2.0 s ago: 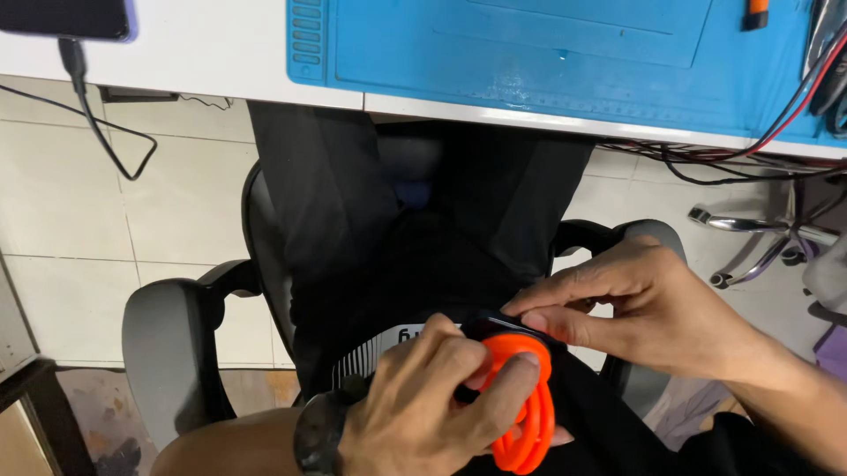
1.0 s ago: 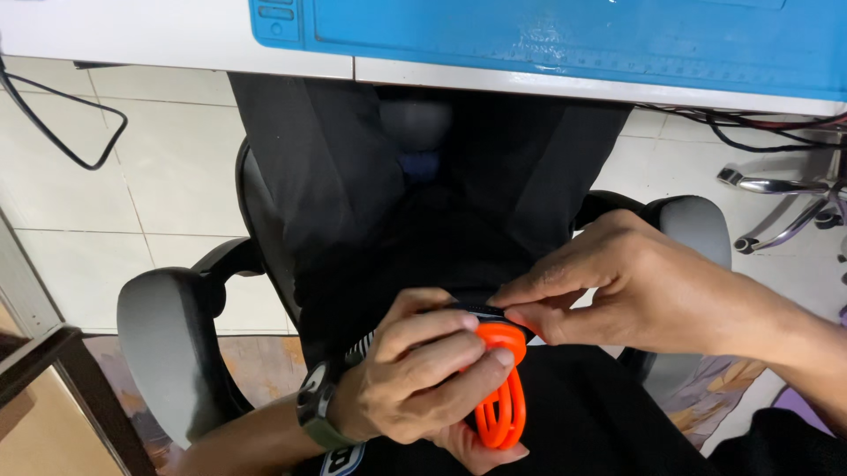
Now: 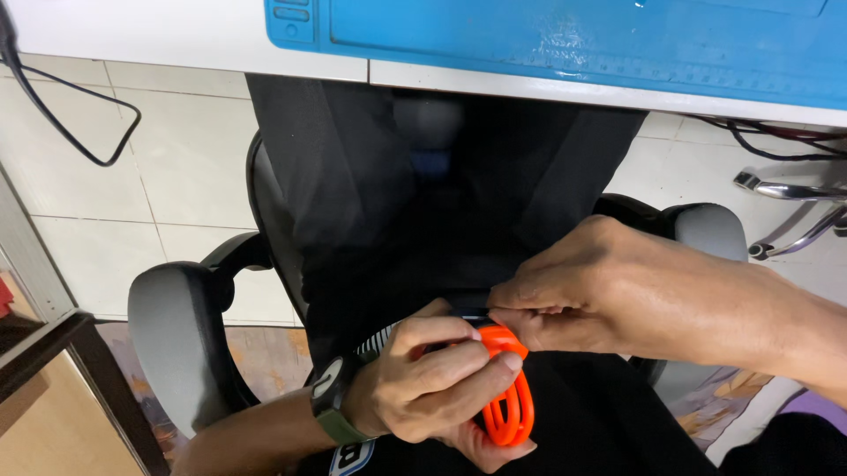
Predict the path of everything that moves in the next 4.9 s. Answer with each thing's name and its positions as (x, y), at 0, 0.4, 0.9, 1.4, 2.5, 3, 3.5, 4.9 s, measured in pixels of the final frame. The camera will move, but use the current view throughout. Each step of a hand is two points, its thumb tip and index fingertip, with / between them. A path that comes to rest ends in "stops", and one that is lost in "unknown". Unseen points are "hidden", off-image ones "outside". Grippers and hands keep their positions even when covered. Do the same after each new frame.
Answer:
orange suction cup with ring handles: (504, 377) (511, 365) outside outside outside outside outside outside
black smartphone with dark blue frame: (470, 324) (483, 311) outside outside outside outside outside outside
left hand: (535, 458)/(514, 365) (537, 409)/(524, 338) outside outside outside outside outside outside
right hand: (508, 354)/(496, 330) (536, 317)/(501, 291) outside outside/(663, 21) (645, 18)/(641, 51) outside/(637, 16) outside/(633, 21) (659, 19)/(640, 87)

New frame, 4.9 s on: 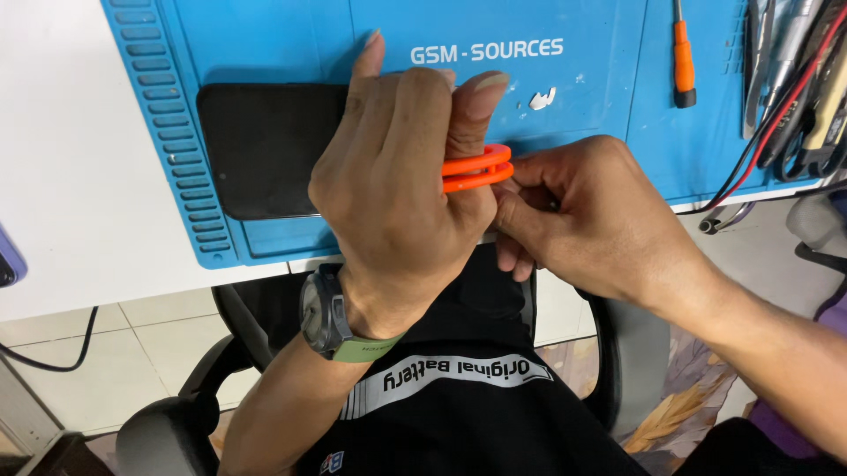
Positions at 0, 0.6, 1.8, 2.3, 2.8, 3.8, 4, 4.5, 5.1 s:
black smartphone with dark blue frame: (337, 152) (346, 157) (343, 156) (343, 155) (342, 154) (348, 147) (352, 149) (360, 145) (348, 153)
left hand: (493, 81)/(460, 118) (507, 112)/(469, 114) (513, 107)/(471, 132) (512, 111)/(469, 122) (512, 115)/(470, 140) (501, 119)/(477, 135) (498, 121)/(477, 136) (503, 124)/(473, 133) (494, 124)/(469, 133)
right hand: (500, 195)/(499, 247) (496, 164)/(504, 215) (495, 215)/(502, 261) (493, 211)/(498, 253) (486, 190)/(506, 241) (476, 180)/(505, 230) (482, 166)/(518, 226) (481, 176)/(513, 237) (488, 220)/(495, 263)

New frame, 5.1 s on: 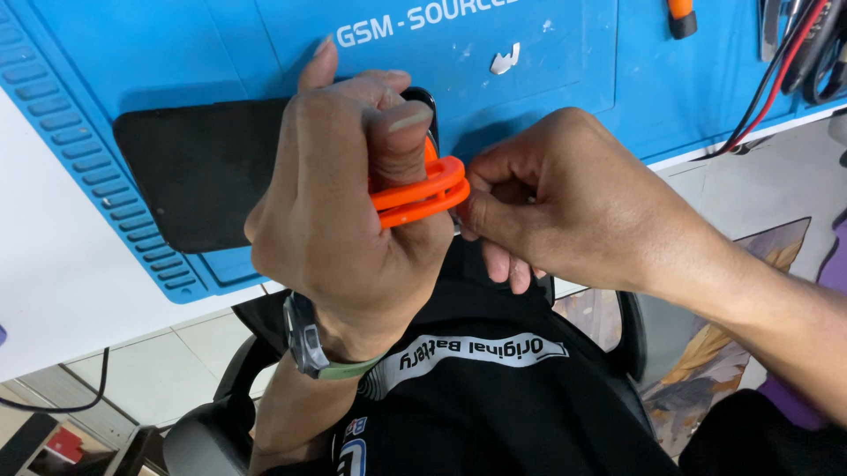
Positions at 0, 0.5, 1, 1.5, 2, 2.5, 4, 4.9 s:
left hand: (411, 132)/(407, 129) (414, 131)/(402, 136) (403, 120)/(411, 132) (408, 133)/(401, 132) (397, 122)/(401, 133) (398, 114)/(398, 129) (384, 110)/(395, 140) (403, 134)/(394, 121)
right hand: (465, 208)/(477, 255) (463, 190)/(494, 251) (446, 135)/(484, 198) (449, 189)/(497, 250) (452, 168)/(475, 227) (449, 120)/(490, 186) (444, 132)/(493, 197) (447, 200)/(493, 261)

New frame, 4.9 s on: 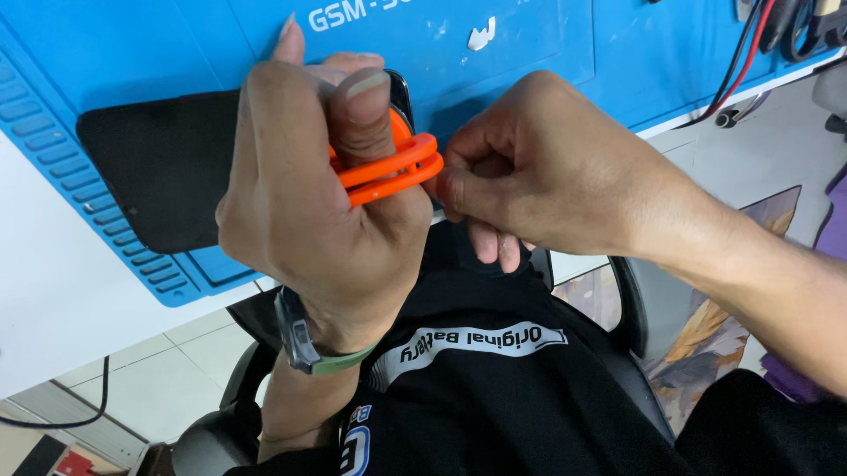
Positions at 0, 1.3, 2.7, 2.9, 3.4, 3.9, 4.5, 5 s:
orange suction cup with ring handles: (389, 164) (386, 156) (385, 138) (383, 132) (395, 118) (386, 148) (386, 159) (385, 158)
black smartphone with dark blue frame: (247, 164) (247, 157) (248, 143) (245, 133) (267, 109) (249, 148) stops
left hand: (370, 102)/(367, 99) (372, 94)/(363, 112) (365, 80)/(362, 114) (338, 64)/(360, 117) (349, 57)/(365, 130) (365, 91)/(360, 116) (354, 95)/(369, 113) (369, 102)/(372, 108)
right hand: (431, 183)/(481, 239) (440, 156)/(468, 204) (431, 152)/(464, 200) (417, 120)/(472, 173) (416, 98)/(477, 158) (429, 178)/(477, 242) (447, 176)/(473, 220) (429, 178)/(473, 242)

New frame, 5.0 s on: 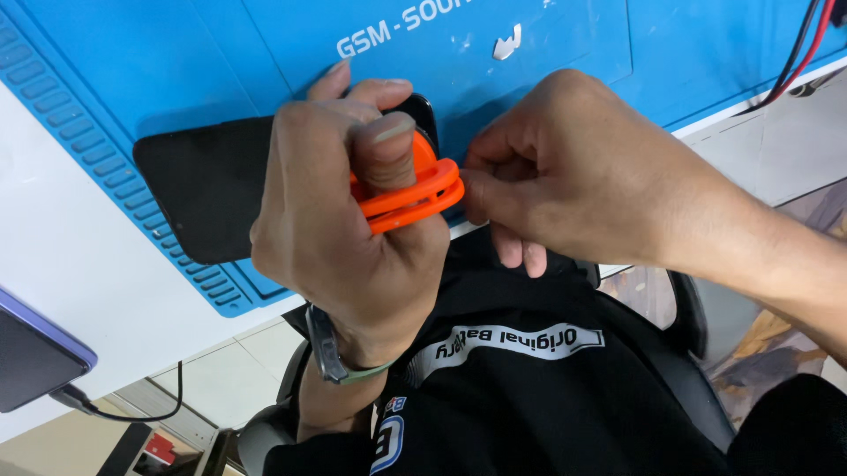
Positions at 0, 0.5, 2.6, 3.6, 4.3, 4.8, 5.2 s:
orange suction cup with ring handles: (408, 189) (410, 200) (429, 173) (373, 414) (430, 415) (413, 376) (412, 384)
black smartphone with dark blue frame: (287, 182) (281, 186) (415, 222) (372, 380) (422, 360) (407, 328) (400, 326)
thin clear plastic pry sheet: hidden hidden outside (518, 111) (618, 87) (528, 222) (480, 294)
left hand: (387, 148)/(396, 137) (390, 129)/(395, 131) (455, 156)/(388, 164) (431, 381)/(349, 367) (479, 364)/(404, 370) (449, 341)/(393, 329) (448, 335)/(387, 345)
right hand: (458, 189)/(503, 253) (480, 199)/(497, 252) unknown

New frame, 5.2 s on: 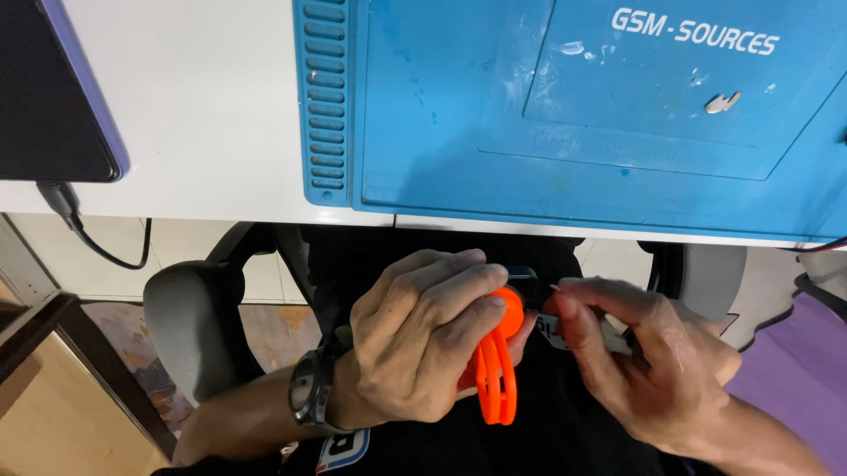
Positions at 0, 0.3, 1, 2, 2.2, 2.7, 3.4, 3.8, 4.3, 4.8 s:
orange suction cup with ring handles: (496, 346) (502, 357) (509, 362) (516, 372) (511, 363) (517, 371) (517, 382) stops
black smartphone with dark blue frame: (506, 291) (513, 292) (516, 297) (523, 302) (515, 299) (515, 305) (517, 314) stops
thin clear plastic pry sheet: (556, 292) (542, 293) (544, 291) (598, 284) (611, 282) (545, 299) (541, 316) (534, 316) stops
left hand: (543, 318)/(495, 303) (502, 317)/(504, 306) (526, 318)/(506, 314) (542, 337)/(512, 321) (542, 320)/(510, 313) (546, 334)/(514, 324) (544, 351)/(515, 336) (536, 350)/(514, 338) (536, 348)/(516, 349) (531, 355)/(513, 347)
right hand: (567, 305)/(581, 282) (548, 311)/(569, 289) (551, 300)/(574, 287) (546, 313)/(554, 287) (614, 322)/(608, 241) (568, 302)/(563, 286) (563, 321)/(558, 305) (553, 332)/(551, 304) (556, 341)/(541, 317) (541, 327)/(546, 308)

